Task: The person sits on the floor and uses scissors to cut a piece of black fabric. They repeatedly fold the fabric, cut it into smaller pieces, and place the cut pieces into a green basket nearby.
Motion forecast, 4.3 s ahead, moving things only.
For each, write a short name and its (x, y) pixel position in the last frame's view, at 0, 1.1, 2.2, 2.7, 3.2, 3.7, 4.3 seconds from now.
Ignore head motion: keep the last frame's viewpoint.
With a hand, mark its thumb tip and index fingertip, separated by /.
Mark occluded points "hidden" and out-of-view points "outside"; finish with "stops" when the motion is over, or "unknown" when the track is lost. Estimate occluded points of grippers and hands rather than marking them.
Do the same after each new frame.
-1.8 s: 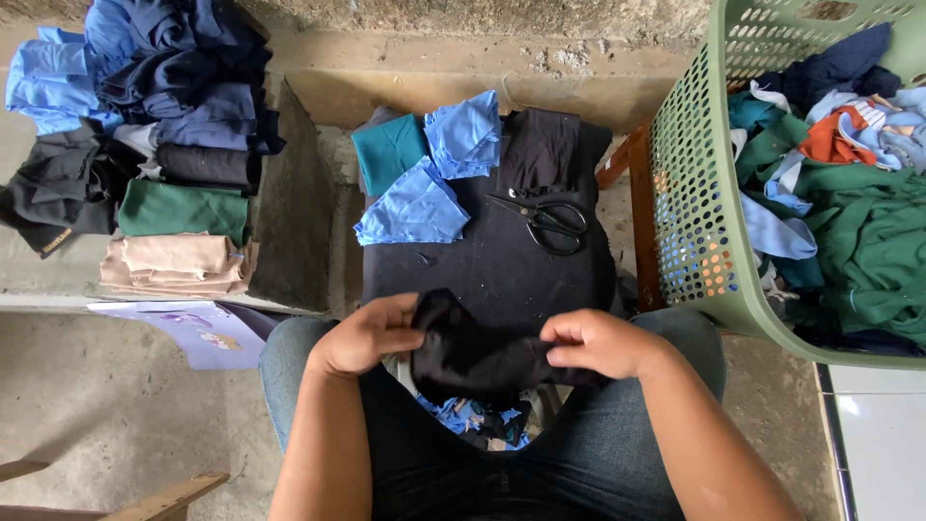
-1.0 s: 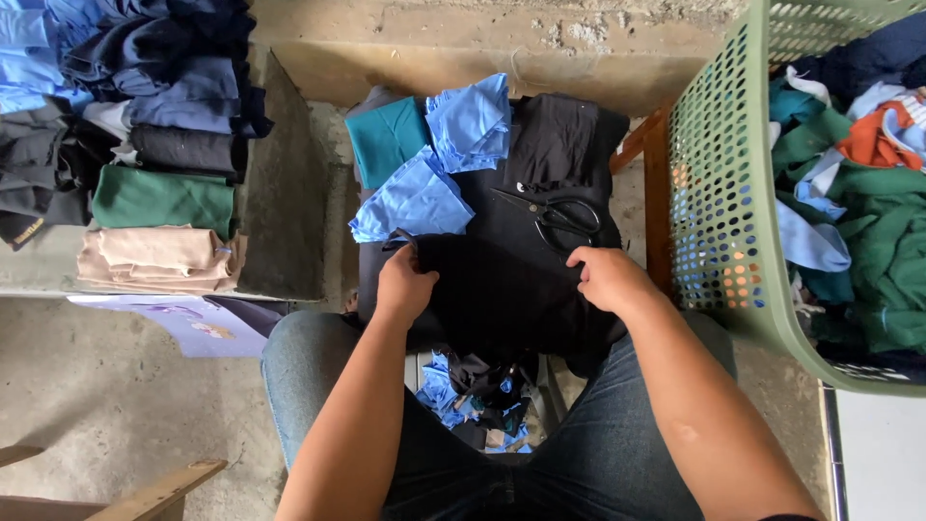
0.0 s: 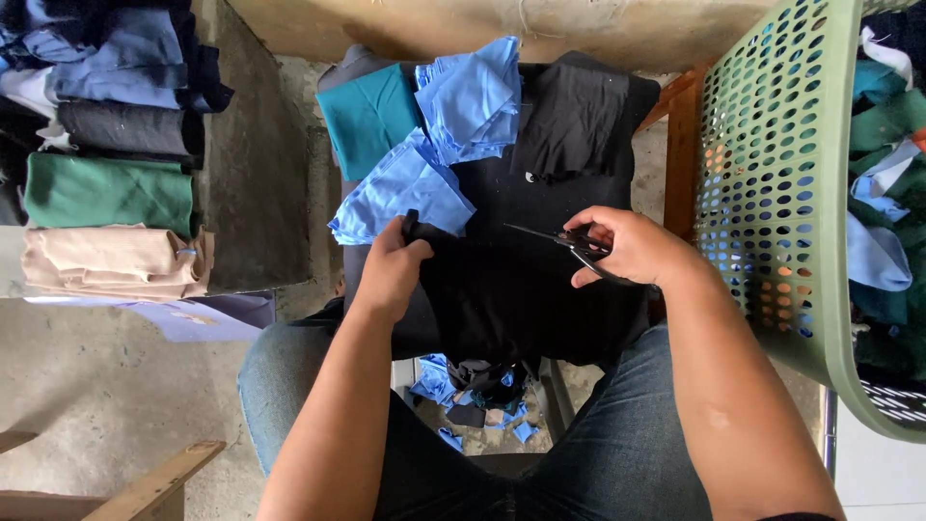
black scissors: (579, 245) (574, 259) (562, 274) (564, 274) (563, 272) (558, 267) (552, 265)
left hand: (427, 247)/(429, 233) (447, 238)/(426, 239) (439, 241)/(429, 225) (459, 263)/(452, 242) (457, 257)/(462, 245) (458, 250)/(464, 244) (463, 257)/(465, 245)
right hand: (573, 288)/(572, 232) (572, 306)/(568, 250) (553, 313)/(551, 266) (557, 312)/(554, 266) (552, 309)/(554, 266) (555, 325)/(551, 259) (543, 316)/(542, 252)

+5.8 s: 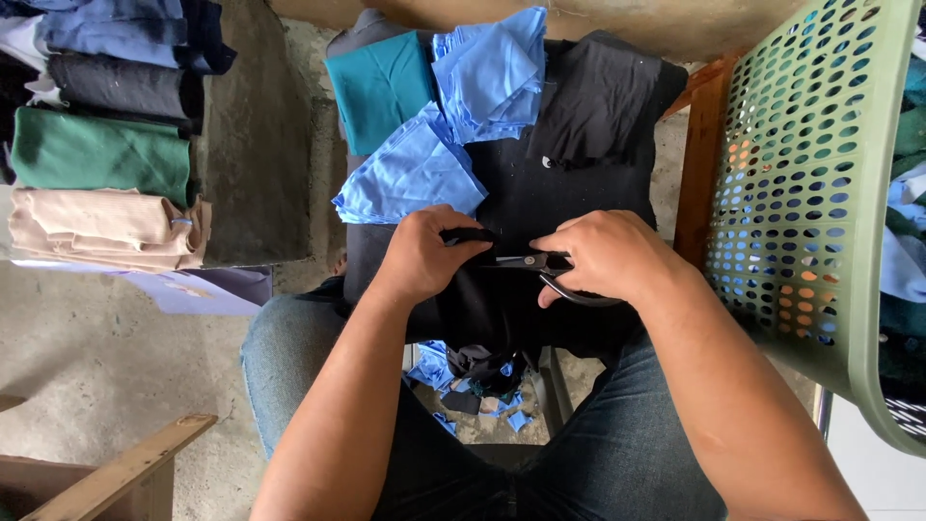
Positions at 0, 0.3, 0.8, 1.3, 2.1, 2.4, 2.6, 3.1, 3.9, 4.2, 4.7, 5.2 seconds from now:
black fabric piece: (524, 300) (523, 300) (518, 302) (510, 304) (502, 308) (505, 322) (505, 323) (509, 323) (533, 312) stops
black scissors: (547, 265) (551, 262) (543, 260) (525, 261) (516, 264) (503, 265) (502, 266) (503, 269) (583, 199) (591, 196) stops
narrow black fabric offcut: hidden hidden hidden hidden hidden hidden hidden hidden (443, 207) (445, 240) (483, 338) (514, 379)
left hand: (483, 246)/(483, 230) (480, 242)/(481, 228) (481, 233)/(485, 225) (484, 238)/(486, 227) (478, 227)/(481, 223) (479, 228)/(480, 226) (478, 229)/(478, 224) (472, 223)/(475, 221) (450, 207)/(453, 209) (460, 245)/(478, 246) (461, 334)/(470, 307) (509, 395)/(516, 398)
right hand: (538, 310)/(539, 251) (543, 309)/(547, 255) (536, 322)/(535, 246) (517, 317)/(523, 257) (508, 326)/(511, 258) (496, 324)/(519, 275) (495, 324)/(527, 275) (497, 319)/(529, 278) (592, 232)/(608, 184) (540, 258)/(545, 213) (536, 369)/(540, 372) (509, 369)/(494, 341)

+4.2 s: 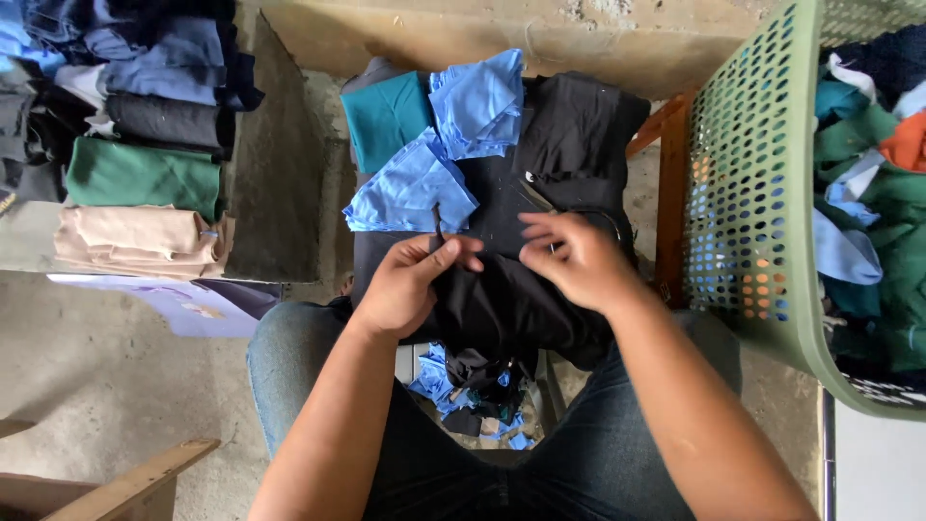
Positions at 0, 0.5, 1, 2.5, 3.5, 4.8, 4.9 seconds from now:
black fabric piece: (514, 304) (514, 304) (514, 304) (495, 302) (506, 331) (507, 341) (495, 344)
narrow black fabric offcut: (440, 237) (473, 324) (501, 359) hidden hidden hidden hidden
left hand: (452, 242)/(468, 243) (454, 319)/(461, 296) (496, 371)/(503, 376) (464, 343)/(442, 344) (457, 327)/(453, 316) (460, 314)/(460, 324) (447, 304)/(450, 313)
right hand: (522, 256)/(525, 221) (521, 353)/(524, 356) (496, 349)/(483, 327) (544, 304)/(559, 284) (558, 324)/(563, 290) (562, 319)/(551, 313) (545, 341)/(541, 332)

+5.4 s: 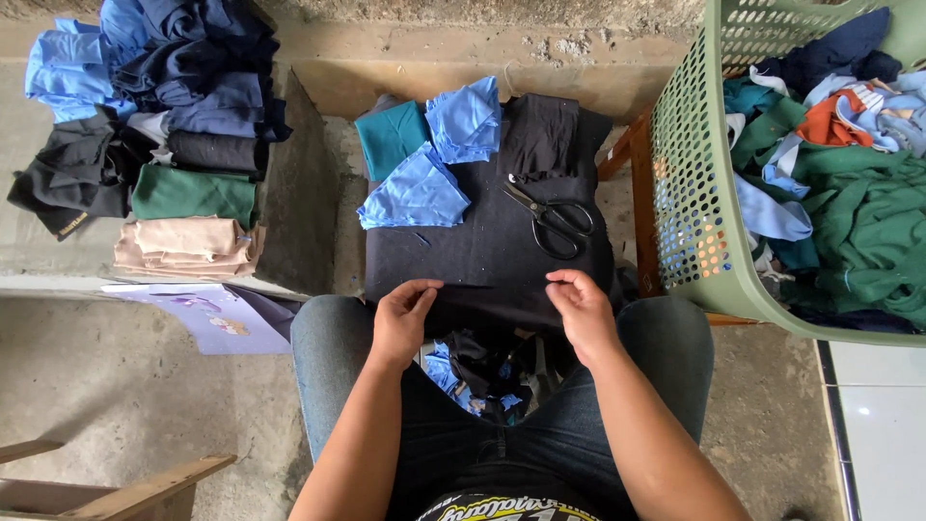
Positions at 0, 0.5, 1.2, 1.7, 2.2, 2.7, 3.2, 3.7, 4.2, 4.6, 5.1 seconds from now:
black fabric piece: (492, 305) (479, 296) (479, 305) (482, 304) (484, 308) (506, 314) (500, 299) (497, 304) (490, 335) (489, 327) (482, 313)
left hand: (429, 293)/(438, 285) (419, 310)/(419, 287) (413, 313)/(414, 286) (417, 310)/(418, 288) (418, 290)/(419, 304) (461, 311)/(448, 294) (455, 295)/(450, 276) (497, 314)/(498, 284) (486, 328)/(466, 271) (474, 326)/(470, 317) (459, 305)/(460, 290)
right hand: (546, 291)/(547, 277) (537, 304)/(542, 264) (539, 313)/(540, 278) (547, 296)/(544, 275) (541, 303)/(543, 301) (541, 282)/(545, 273) (537, 295)/(545, 270) (504, 319)/(496, 288) (498, 336)/(490, 306) (529, 335)/(512, 270) (499, 332)/(492, 328)

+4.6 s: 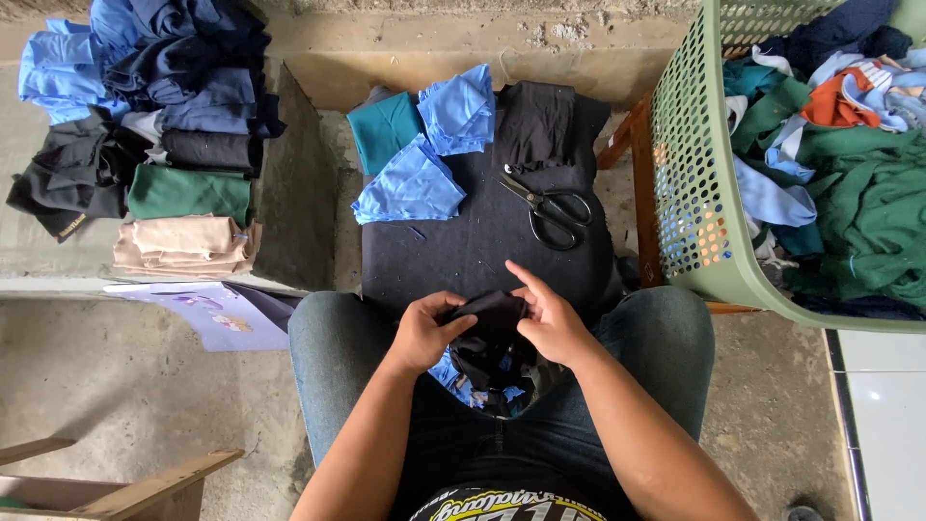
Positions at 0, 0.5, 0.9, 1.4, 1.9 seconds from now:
black fabric piece: (489, 321) (481, 307) (508, 276) (533, 154) (529, 106)
left hand: (474, 321)/(470, 311) (458, 300)/(459, 284) (453, 290)/(442, 267) (454, 273)/(426, 238) (497, 377)/(507, 342)
right hand: (530, 329)/(512, 263) (498, 326)/(492, 323) (541, 286)/(520, 270) (567, 170)/(546, 141) (521, 194)/(516, 171)

